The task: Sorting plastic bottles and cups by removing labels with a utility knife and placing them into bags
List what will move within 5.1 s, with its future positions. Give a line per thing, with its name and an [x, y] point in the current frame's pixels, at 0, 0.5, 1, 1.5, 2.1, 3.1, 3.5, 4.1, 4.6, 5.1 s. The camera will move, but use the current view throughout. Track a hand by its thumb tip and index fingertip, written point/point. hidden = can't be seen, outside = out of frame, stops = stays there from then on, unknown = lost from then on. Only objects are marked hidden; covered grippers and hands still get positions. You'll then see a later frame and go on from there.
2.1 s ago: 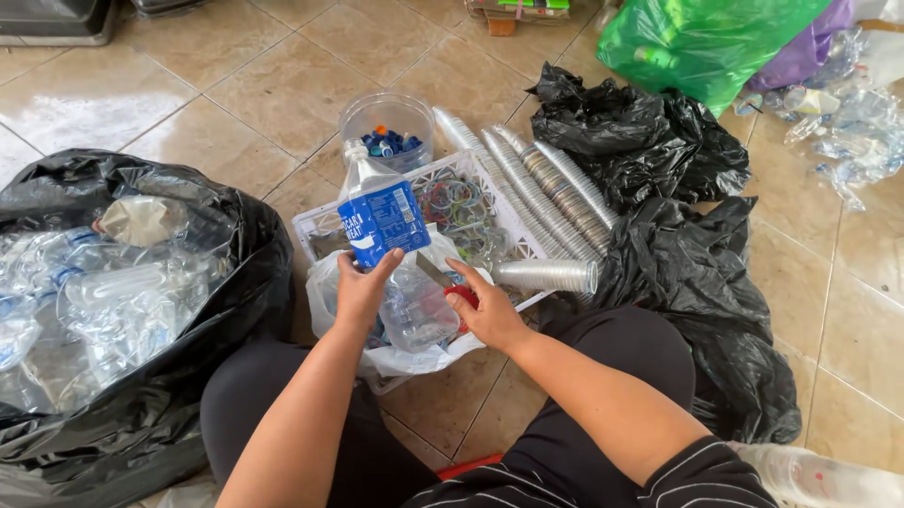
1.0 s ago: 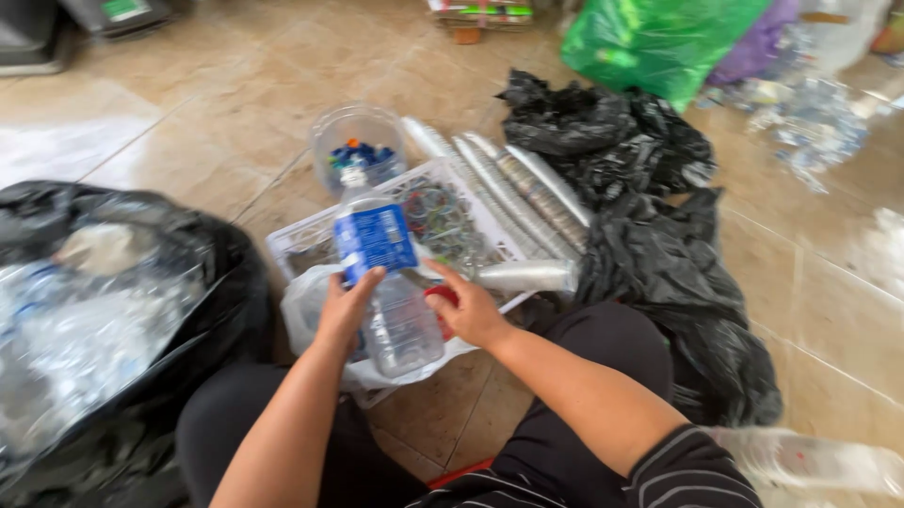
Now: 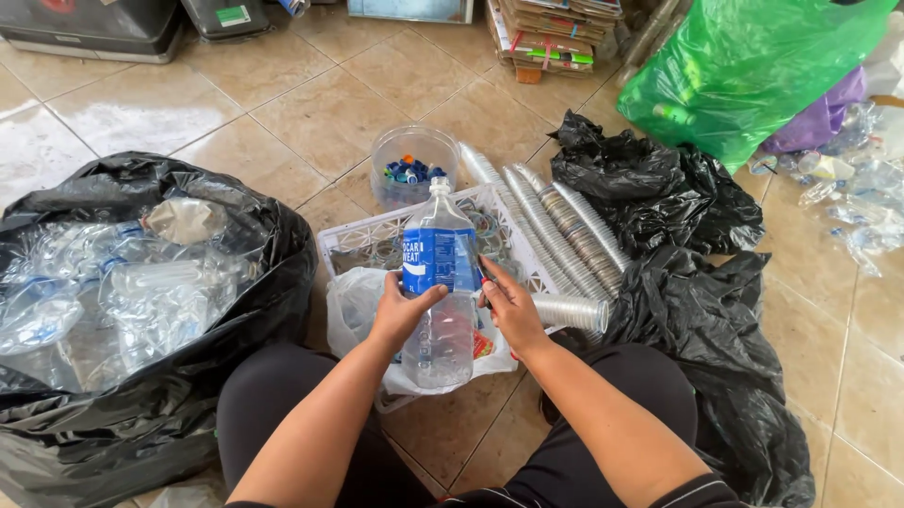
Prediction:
large clear plastic bottle: [439, 286] [441, 288] [436, 280] [429, 273] [448, 285] [449, 297] [437, 311] [441, 317] [459, 339] [474, 332]
blue Pocari Sweat label: [439, 261] [441, 263] [435, 261] [428, 264] [449, 278] [445, 284] [444, 278] [425, 286] [451, 315] [440, 291]
red utility knife: [490, 282] [474, 287] [500, 308] [496, 311] [509, 279] [527, 268] [535, 267] [504, 297] [547, 267] [558, 266]
left hand: [450, 287]/[409, 276] [453, 293]/[412, 278] [455, 295]/[406, 270] [446, 297]/[392, 260] [459, 318]/[413, 272] [437, 321]/[425, 281] [400, 318]/[429, 307] [405, 322]/[425, 309] [436, 349]/[444, 308] [412, 305]/[408, 284]
right hand: [487, 283]/[482, 260] [475, 290]/[475, 253] [496, 274]/[490, 250] [497, 279]/[481, 262] [468, 287]/[500, 249] [499, 274]/[520, 252] [512, 276]/[528, 255] [485, 288]/[491, 288] [518, 261]/[512, 249] [531, 258]/[530, 254]

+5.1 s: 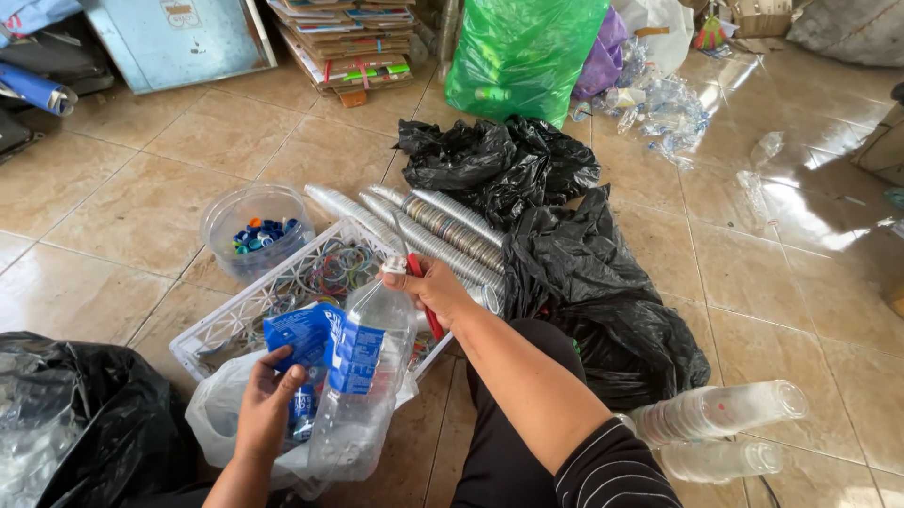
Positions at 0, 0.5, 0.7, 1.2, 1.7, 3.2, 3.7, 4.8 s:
large clear plastic bottle: [363, 374] [375, 373] [371, 370] [375, 358] [406, 281] [402, 288] [405, 282] [278, 301]
blue Pocari Sweat label: [325, 343] [345, 355] [339, 351] [319, 340] [261, 305] [302, 395] [310, 381] [261, 415]
red utility knife: [418, 275] [408, 280] [410, 276] [423, 269] [482, 228] [489, 236] [499, 232] [402, 311]
left hand: [298, 372]/[290, 351] [364, 397]/[338, 362] [353, 386]/[333, 369] [310, 378]/[284, 383] [241, 368]/[229, 374] [336, 379]/[322, 364] [302, 381]/[287, 367] [315, 379]/[289, 363]
right hand: [388, 280]/[389, 274] [374, 292]/[382, 286] [378, 289]/[386, 283] [390, 273]/[405, 276] [449, 217]/[470, 232] [461, 226]/[469, 236] [471, 219]/[488, 236] [375, 306]/[373, 313]

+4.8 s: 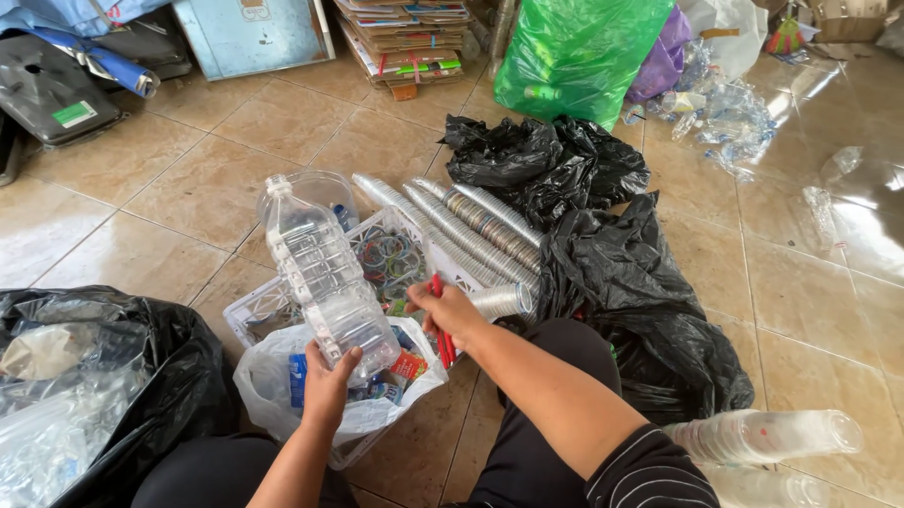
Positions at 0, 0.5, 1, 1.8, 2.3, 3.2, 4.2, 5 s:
red utility knife: [438, 296] [419, 318] [414, 320] [405, 326] stops
left hand: [352, 352]/[330, 337] [351, 362]/[347, 332] [351, 363]/[340, 325] [362, 367]/[346, 339] [362, 368]/[348, 339] [362, 368]/[344, 334] [356, 365]/[343, 344] [357, 364]/[347, 345]
right hand: [412, 288]/[411, 296] [387, 326]/[389, 314] [380, 339]/[384, 325] [375, 358]/[374, 319] [375, 362]/[379, 319] [373, 357]/[369, 328] [375, 359]/[376, 338] [372, 359]/[376, 342]

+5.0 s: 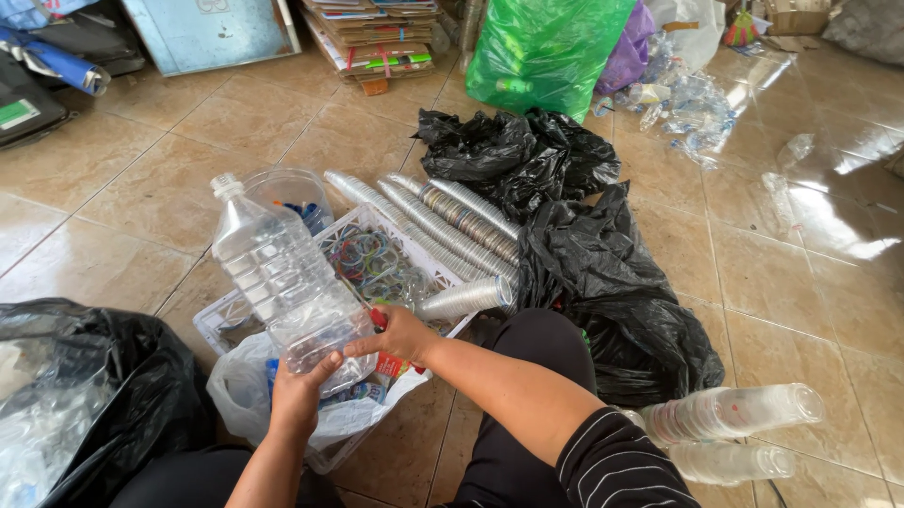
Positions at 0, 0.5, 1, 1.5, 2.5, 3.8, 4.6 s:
left hand: [335, 359]/[324, 341] [312, 350]/[302, 328] [311, 354]/[304, 331] [306, 360]/[307, 332] [305, 358]/[307, 330] [309, 360]/[314, 336] [308, 352]/[314, 325]
right hand: [350, 354]/[354, 336] [349, 347]/[357, 325] [351, 343]/[369, 333] [350, 339]/[375, 334] [352, 340]/[362, 335] [356, 340]/[367, 336] [355, 334]/[361, 330]

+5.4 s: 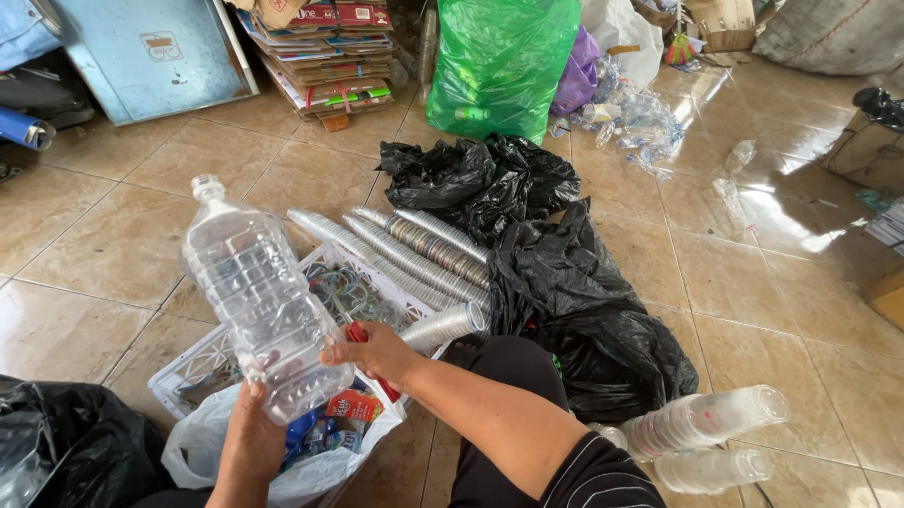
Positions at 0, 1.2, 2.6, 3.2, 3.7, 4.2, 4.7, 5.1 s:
large clear plastic bottle: [263, 302] [268, 315] [264, 323] [255, 330] [255, 331] [265, 334] [258, 345] [262, 345]
red utility knife: [357, 334] [351, 340] [353, 343] [353, 343] [349, 347] [351, 346] [343, 353] [354, 348]
left hand: [261, 387]/[277, 354] [256, 393]/[270, 365] [278, 407]/[281, 375] [269, 402]/[272, 371] [281, 396]/[278, 380] [278, 398]/[282, 377] [274, 396]/[275, 387] [282, 398]/[284, 391]
right hand: [328, 356]/[344, 350] [320, 358]/[329, 362] [320, 362]/[331, 362] [324, 360]/[326, 359] [316, 369]/[326, 358] [321, 365]/[338, 363] [311, 382]/[334, 368] [320, 367]/[328, 357]

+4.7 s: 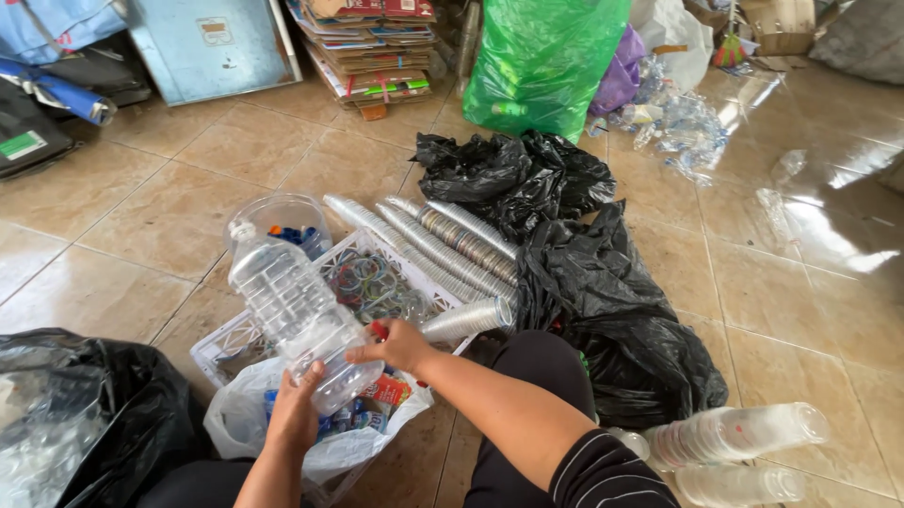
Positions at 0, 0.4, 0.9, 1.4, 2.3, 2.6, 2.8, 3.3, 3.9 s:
large clear plastic bottle: [302, 317] [307, 317] [315, 319] stops
left hand: [315, 366]/[314, 359] [321, 369]/[321, 363] [330, 369]/[330, 370] [327, 375]/[331, 372] [335, 373]/[321, 355] [334, 371]/[321, 357] [337, 372]/[324, 357] stops

